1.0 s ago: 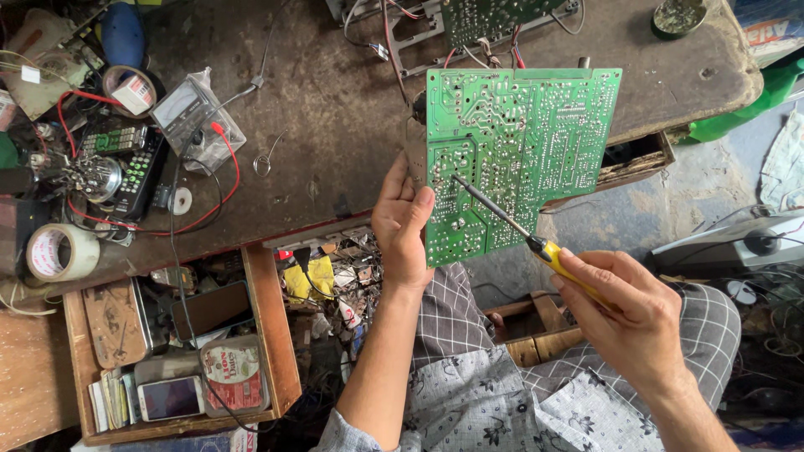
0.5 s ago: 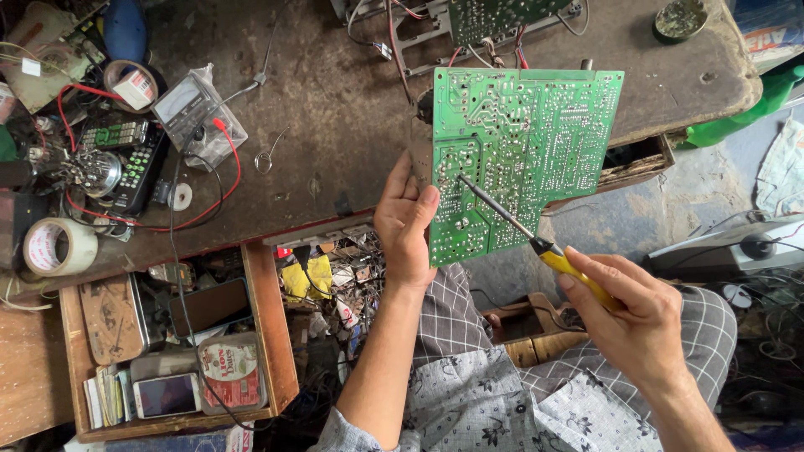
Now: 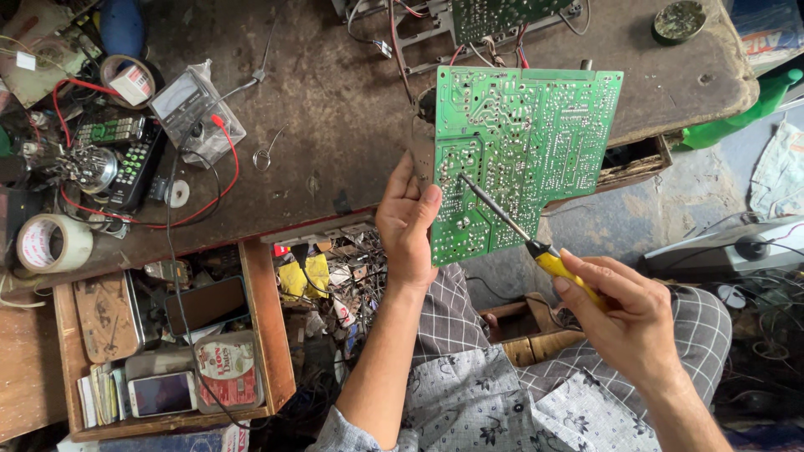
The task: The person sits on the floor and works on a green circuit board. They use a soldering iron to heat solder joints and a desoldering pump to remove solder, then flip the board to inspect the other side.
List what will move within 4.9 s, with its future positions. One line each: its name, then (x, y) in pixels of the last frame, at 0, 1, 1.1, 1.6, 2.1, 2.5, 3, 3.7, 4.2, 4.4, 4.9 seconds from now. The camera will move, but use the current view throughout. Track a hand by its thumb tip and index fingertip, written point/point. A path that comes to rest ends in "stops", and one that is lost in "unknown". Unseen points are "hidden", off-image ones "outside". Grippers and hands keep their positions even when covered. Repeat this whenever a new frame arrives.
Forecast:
green circuit board: (519, 153) (518, 151) (518, 150) (520, 151) (506, 152) (503, 151) (516, 143) stops
yellow-handled soldering iron: (541, 254) (540, 250) (542, 248) (550, 249) outside (745, 54) (620, 194) (568, 214) (568, 214) (571, 210) (579, 176)
left hand: (435, 190)/(419, 146) (436, 185)/(422, 142) (436, 187)/(423, 142) (436, 183)/(421, 141) (424, 176)/(413, 141) (417, 169)/(418, 146) (421, 166)/(432, 149) (428, 169)/(434, 155) stops
right hand: (562, 284)/(564, 252) (558, 280)/(559, 249) (563, 278)/(565, 247) (568, 278)/(574, 249) (762, 181)/(777, 157) (759, 67)/(783, 49) (653, 224)/(658, 195) (602, 247)/(591, 208) (602, 245)/(593, 208) (604, 237)/(597, 206) (615, 198)/(602, 172)

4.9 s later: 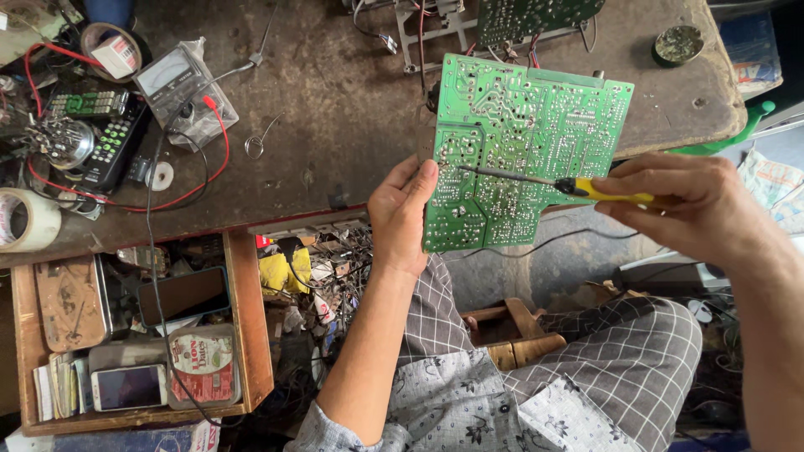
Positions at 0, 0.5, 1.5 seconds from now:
right hand: (609, 211)/(598, 185) (618, 194)/(604, 171) (622, 206)/(616, 176)

